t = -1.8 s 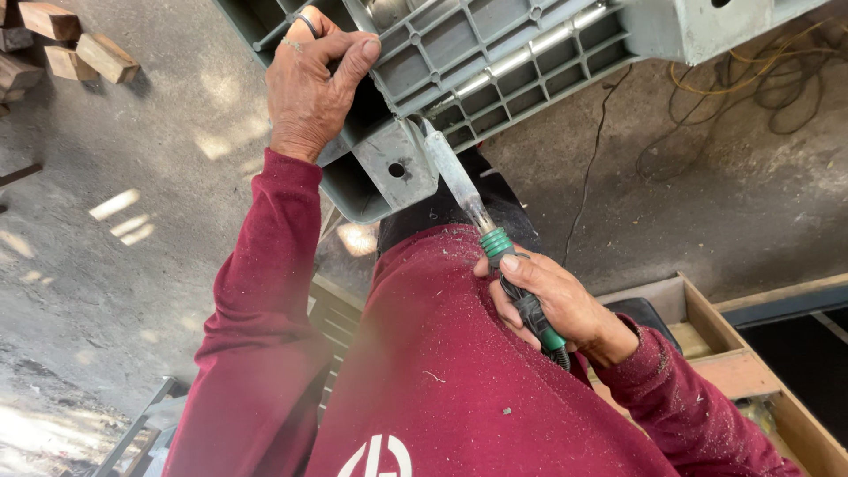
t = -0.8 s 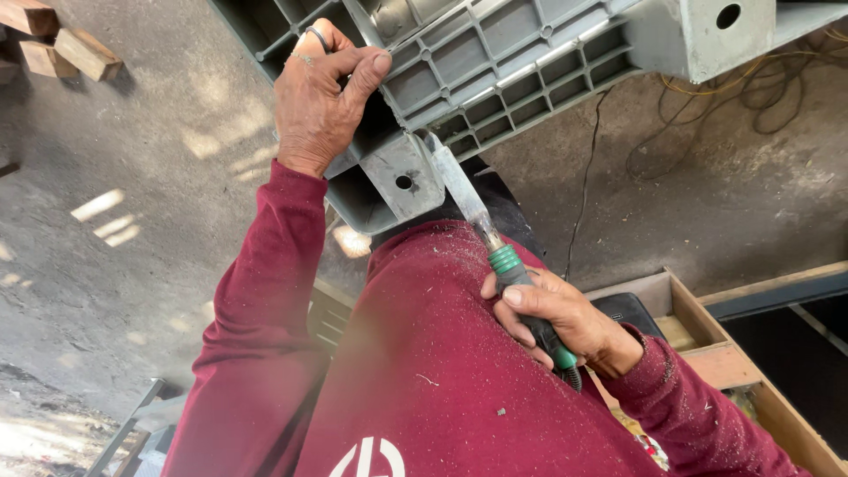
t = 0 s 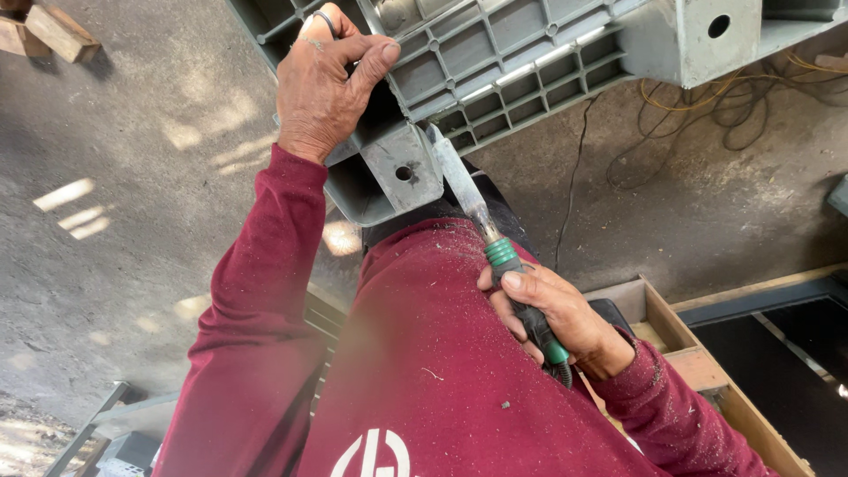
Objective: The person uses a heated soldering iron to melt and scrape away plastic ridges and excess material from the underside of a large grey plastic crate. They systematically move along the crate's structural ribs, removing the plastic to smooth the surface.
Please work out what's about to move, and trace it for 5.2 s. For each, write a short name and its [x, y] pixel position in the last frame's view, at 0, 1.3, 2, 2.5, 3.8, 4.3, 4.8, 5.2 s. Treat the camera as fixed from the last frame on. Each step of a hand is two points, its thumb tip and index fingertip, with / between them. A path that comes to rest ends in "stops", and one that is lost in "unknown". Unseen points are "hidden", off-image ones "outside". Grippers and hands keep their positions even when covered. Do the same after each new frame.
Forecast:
green-handled soldering iron: [500, 252] [498, 254] [498, 262] [491, 263] [518, 230] [519, 232] [538, 185] [530, 180]
right hand: [514, 271]/[486, 286] [511, 273]/[482, 293] [513, 281]/[483, 298] [501, 285]/[472, 301] [518, 275]/[525, 241] [523, 277]/[527, 245] [566, 231]/[571, 179] [569, 227]/[582, 170]

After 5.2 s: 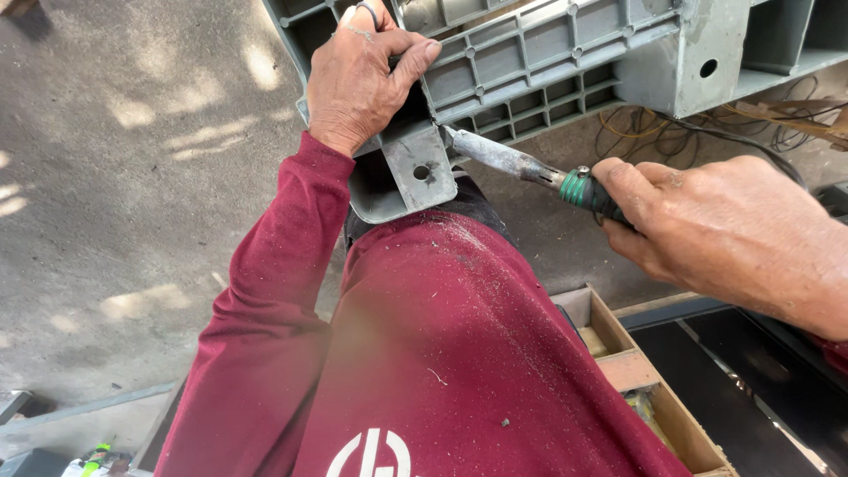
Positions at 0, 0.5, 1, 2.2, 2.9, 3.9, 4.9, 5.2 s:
green-handled soldering iron: [574, 188] [577, 183] [553, 242] [523, 246] [418, 268] [517, 246] [491, 252] [419, 226]
small knife with taped handle: hidden hidden [347, 16] [362, 30] [364, 26] [366, 27] [374, 30] [358, 17]
left hand: [440, 52]/[422, 46] [437, 44]/[420, 43] [356, 31]/[340, 5] [372, 34]/[370, 13] [376, 38]/outside [375, 38]/outside [385, 39]/[402, 19] [375, 30]/[389, 22]
right hand: [610, 233]/[623, 183] [627, 226]/[630, 166] [554, 290]/[536, 257] [536, 272]/[517, 243] [413, 293]/[416, 263] [522, 266]/[512, 247] [493, 279]/[481, 251] [418, 253]/[413, 225]

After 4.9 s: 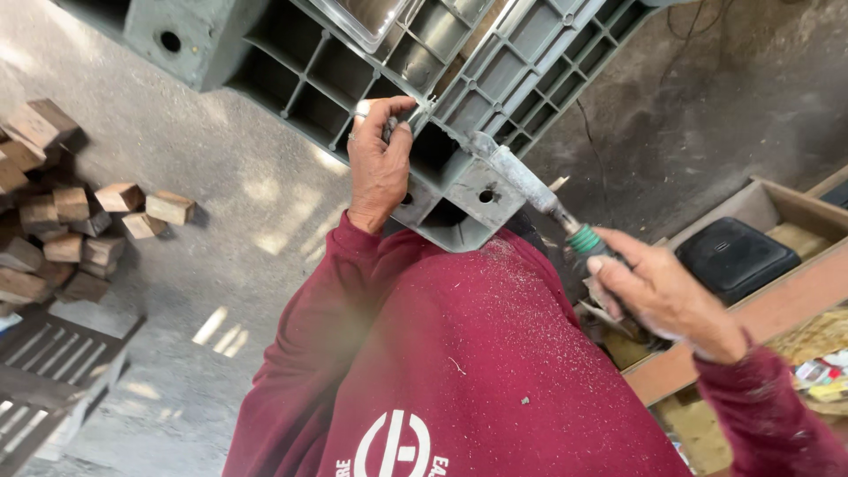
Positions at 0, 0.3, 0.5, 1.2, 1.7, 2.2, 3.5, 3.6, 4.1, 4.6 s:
green-handled soldering iron: [582, 240] [504, 250] [495, 242] [480, 245] [470, 253] [498, 266] [467, 233] [468, 237] [383, 263] [330, 236]
small knife with taped handle: [392, 126] [378, 122] [377, 117] [360, 101] [363, 106] [369, 106] [373, 121] [379, 120] [384, 121] [496, 134]
left hand: [403, 125]/[407, 104] [393, 123]/[400, 109] [392, 122]/[397, 103] [373, 121]/[365, 85] [376, 122]/[376, 90] [385, 126]/[392, 101] [384, 118]/[385, 115] [380, 123]/[383, 120] [394, 120]/[395, 118] [490, 152]/[508, 141]
right hand: [595, 265]/[573, 241] [514, 274]/[500, 250] [502, 267]/[491, 243] [483, 270]/[473, 253] [475, 274]/[462, 260] [482, 292]/[489, 257] [435, 231]/[457, 220] [439, 233]/[455, 223] [341, 262]/[381, 250] [298, 246]/[331, 236]

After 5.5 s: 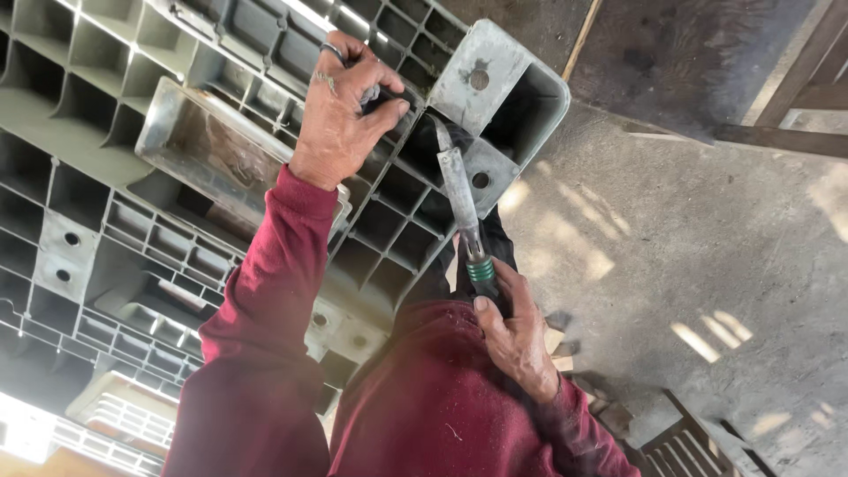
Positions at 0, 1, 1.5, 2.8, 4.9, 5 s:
green-handled soldering iron: [478, 268] [464, 257] stops
small knife with taped handle: [375, 95] [393, 38] [400, 36] [403, 40] hidden hidden
left hand: [402, 107]/[390, 87] [411, 37]/outside [414, 35]/[398, 14] [411, 38]/[400, 23] [410, 40]/[391, 38] [411, 39]/[391, 42]
right hand: [481, 295]/[495, 258] [464, 286]/[481, 239] [466, 292]/[482, 250] [465, 284]/[482, 236] stops

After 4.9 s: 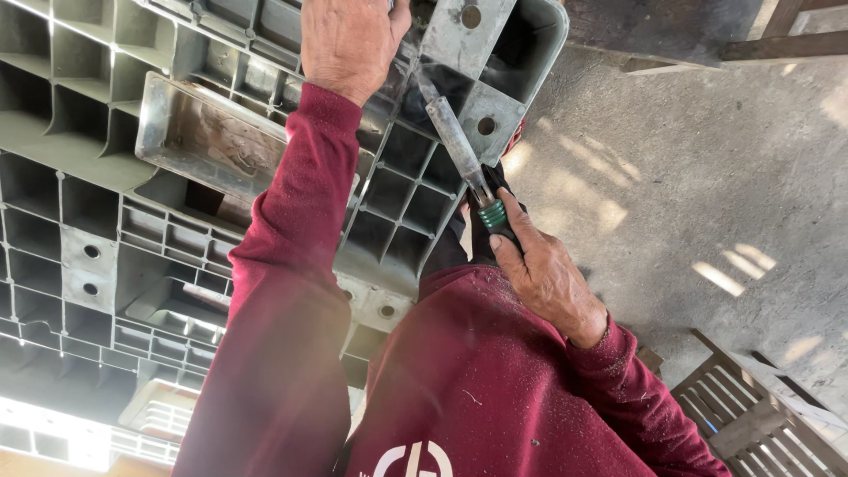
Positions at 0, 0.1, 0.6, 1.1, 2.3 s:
left hand: outside outside/[380, 1] outside/[378, 13] outside/[375, 15] outside/[380, 10]
right hand: [495, 238]/[506, 189] [495, 239]/[507, 188] [496, 237]/[507, 187] [505, 250]/[510, 206] [489, 237]/[491, 199]

